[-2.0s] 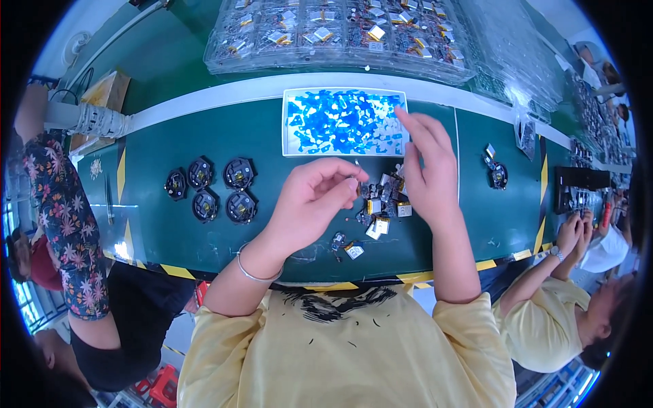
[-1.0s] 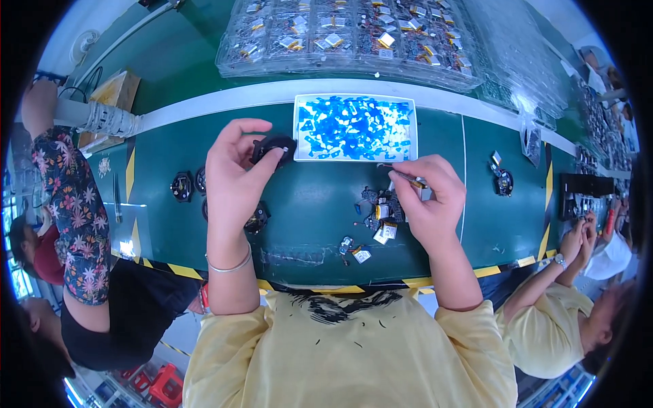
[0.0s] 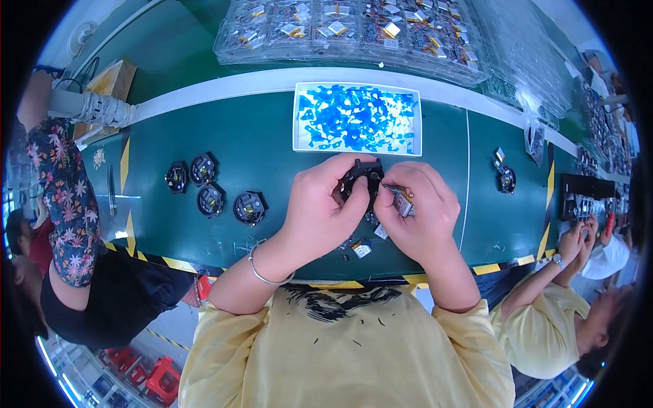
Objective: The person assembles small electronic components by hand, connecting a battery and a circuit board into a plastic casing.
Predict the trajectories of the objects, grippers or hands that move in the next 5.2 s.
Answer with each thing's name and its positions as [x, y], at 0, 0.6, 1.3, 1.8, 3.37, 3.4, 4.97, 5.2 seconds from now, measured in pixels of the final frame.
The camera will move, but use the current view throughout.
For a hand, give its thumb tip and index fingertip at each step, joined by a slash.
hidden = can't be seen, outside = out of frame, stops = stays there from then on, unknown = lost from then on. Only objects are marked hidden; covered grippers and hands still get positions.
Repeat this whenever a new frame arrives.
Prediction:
black round plastic casing: [361, 181] [367, 177] [366, 170] [362, 190] [368, 177] [368, 177] [393, 168] [393, 171]
circuit board with wired battery: [399, 197] [405, 183] [400, 175] [403, 174] [399, 164] [399, 164] [397, 145] [395, 149]
left hand: [362, 180]/[371, 163] [364, 183]/[375, 161] [363, 168]/[372, 140] [365, 180]/[378, 160] [363, 174]/[371, 153] [362, 174]/[370, 152] [381, 179]/[393, 154] [379, 183]/[388, 153]
right hand: [386, 188]/[391, 180] [381, 180]/[389, 166] [381, 174]/[380, 157] [386, 183]/[388, 170] [379, 179]/[398, 136] [380, 179]/[399, 136] [385, 167]/[384, 141] [382, 174]/[384, 140]

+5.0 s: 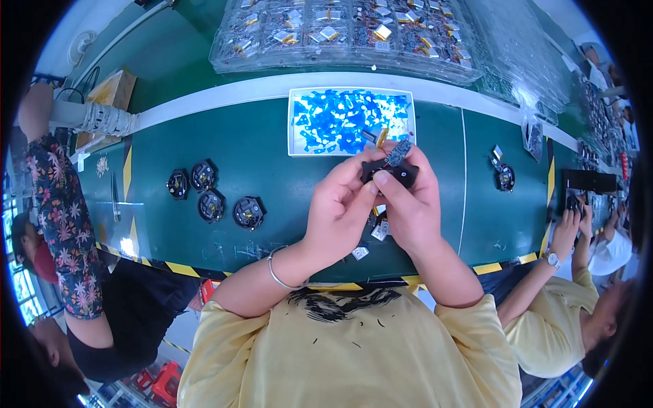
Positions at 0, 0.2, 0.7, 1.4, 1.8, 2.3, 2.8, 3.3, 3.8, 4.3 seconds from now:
black round plastic casing: [389, 174] [388, 178] [387, 182] [388, 182] [361, 182] [356, 213] [346, 202] [349, 194] [347, 200] [345, 213]
circuit board with wired battery: [393, 150] [391, 154] [396, 160] [400, 161] [375, 146] [381, 169] [365, 163] [356, 152] [354, 158] [357, 171]
left hand: [377, 185]/[388, 159] [374, 190]/[383, 159] [376, 191]/[383, 157] [373, 194]/[380, 159] [351, 179]/[364, 148] [370, 187]/[372, 194] [347, 163]/[359, 181] [358, 165]/[365, 165] [354, 168]/[358, 172] [359, 180]/[362, 187]
right hand: [381, 173]/[380, 146] [378, 180]/[379, 145] [381, 185]/[380, 155] [383, 188]/[381, 163] [393, 174]/[414, 124] [388, 186]/[379, 161] [390, 175]/[379, 153] [386, 172]/[377, 160] [379, 189]/[383, 170] [387, 193]/[387, 183]

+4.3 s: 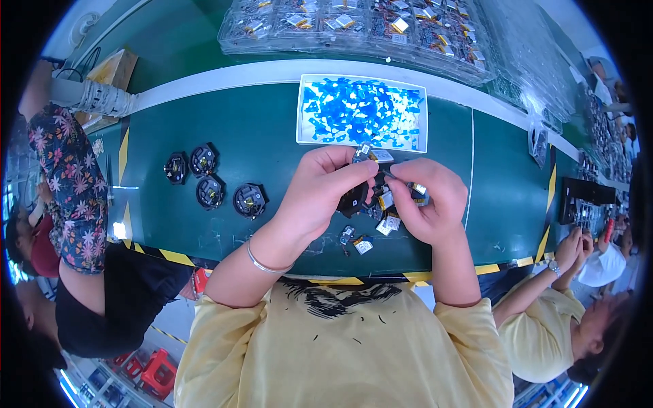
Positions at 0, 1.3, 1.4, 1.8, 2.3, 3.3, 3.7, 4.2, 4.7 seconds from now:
black round plastic casing: [354, 195] [374, 176] [374, 175] [374, 175] [377, 175] [379, 168] [371, 163] [465, 191] [523, 214]
circuit board with wired battery: [368, 155] [387, 149] [387, 142] [381, 138] [391, 141] [379, 139] [369, 136] [517, 182] [533, 205]
circuit board with wired battery: hidden hidden hidden hidden hidden hidden hidden [379, 193] [375, 168]
left hand: [370, 163]/[372, 171] [370, 172]/[382, 151] [372, 173]/[384, 150] [374, 184]/[384, 151] [378, 183]/[392, 152] [376, 169]/[381, 147] [370, 155]/[377, 141] [370, 188]/[373, 178] [368, 179]/[370, 176]
right hand: [396, 178]/[397, 167] [397, 177]/[401, 167] [391, 175]/[395, 165] [392, 172]/[394, 164] [388, 170]/[394, 158] [388, 173]/[391, 152] [380, 175]/[380, 156] [514, 190]/[521, 181] [378, 173]/[374, 161]

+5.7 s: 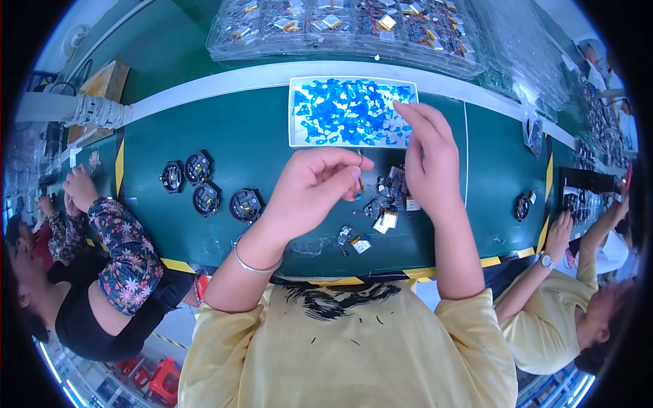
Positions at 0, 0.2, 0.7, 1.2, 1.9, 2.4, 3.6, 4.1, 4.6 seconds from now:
black round plastic casing: [246, 205] [246, 205] [246, 204] [345, 162] [361, 174] stops
circuit board with wired battery: [361, 175] [371, 170] [389, 167] [402, 179] [401, 190] [402, 186] [403, 189] [399, 191] [411, 188]
left hand: [356, 170]/[370, 167] [346, 159]/[365, 146] [244, 206]/[233, 184] [348, 163]/[346, 151] [365, 173]/[372, 146] [370, 179]/[374, 149] [363, 175]/[375, 153] [368, 177]/[376, 156] [363, 169]/[378, 152]
right hand: [408, 132]/[403, 113] [363, 183]/[369, 158] [387, 166]/[381, 155] [396, 175]/[395, 168] [387, 175]/[393, 168] [387, 177]/[391, 168] [391, 180]/[393, 175] [384, 178]/[389, 171] [396, 185]/[399, 180]

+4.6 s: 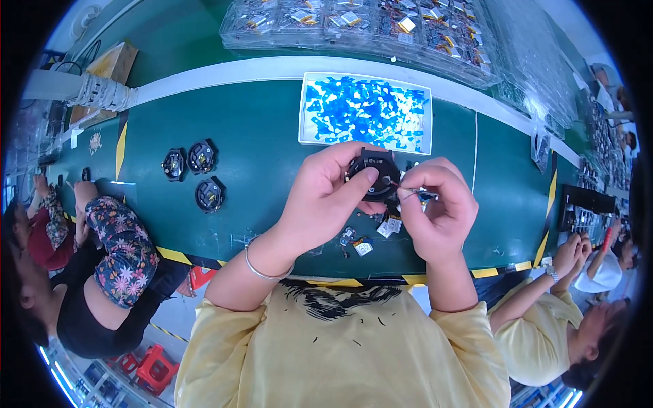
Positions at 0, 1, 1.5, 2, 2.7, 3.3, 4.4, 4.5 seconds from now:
black round plastic casing: [373, 175] [366, 180] [359, 168] [362, 177] [361, 180] [361, 194] [358, 199] [359, 199]
circuit board with wired battery: [420, 195] [408, 197] [398, 182] [398, 175] [404, 172] [366, 148] [362, 155] [362, 155]
left hand: [373, 172]/[389, 156] [381, 180]/[385, 163] [373, 164]/[374, 160] [359, 168]/[377, 159] [364, 169]/[371, 164] [373, 167]/[378, 164] [375, 174]/[380, 167] [375, 173]/[379, 167]
right hand: [405, 190]/[409, 187] [394, 188]/[397, 180] [381, 184]/[391, 158] [414, 169]/[408, 160] [416, 175]/[415, 160] [391, 183]/[399, 177] [402, 172]/[405, 166] [410, 163]/[412, 157]

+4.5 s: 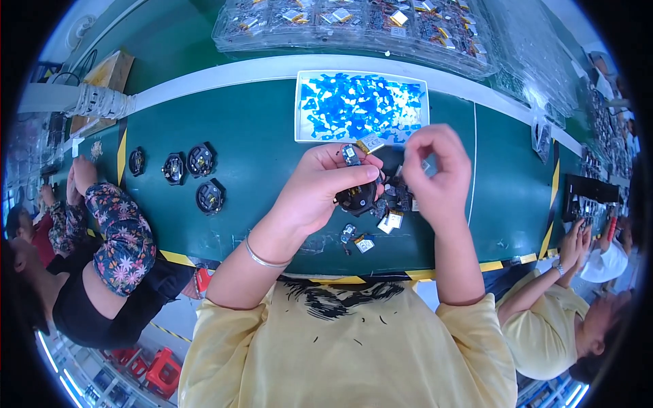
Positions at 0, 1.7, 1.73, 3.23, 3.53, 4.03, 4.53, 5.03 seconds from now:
black round plastic casing: [356, 195] [370, 168] [371, 167] [370, 166] [378, 165] [381, 165] [482, 180] [512, 190]
circuit board with wired battery: [358, 151] [377, 137] [381, 137] [395, 144] [404, 148] [393, 129] [477, 151] [523, 201]
black round plastic casing: [201, 160] [201, 160] [201, 160] [201, 160] [201, 160] [201, 160] [201, 160] [294, 160]
black round plastic casing: [174, 168] [174, 168] [174, 168] [174, 168] [174, 168] [174, 168] [207, 158] [247, 148]
black round plastic casing: [210, 197] [210, 197] [210, 197] [210, 197] [210, 197] [210, 197] [242, 201] [276, 206]
left hand: [372, 169]/[376, 163] [360, 170]/[372, 141] [360, 169]/[372, 140] [370, 184]/[381, 140] [377, 180]/[387, 142] [362, 164]/[376, 134] [222, 142]/[208, 116] [293, 188]/[285, 151]
right hand: [408, 157]/[409, 151] [400, 161]/[402, 154] [401, 161]/[403, 154] [389, 163]/[392, 149] [395, 160]/[396, 145] [387, 168]/[387, 146] [486, 175]/[486, 165] [359, 233]/[357, 217]

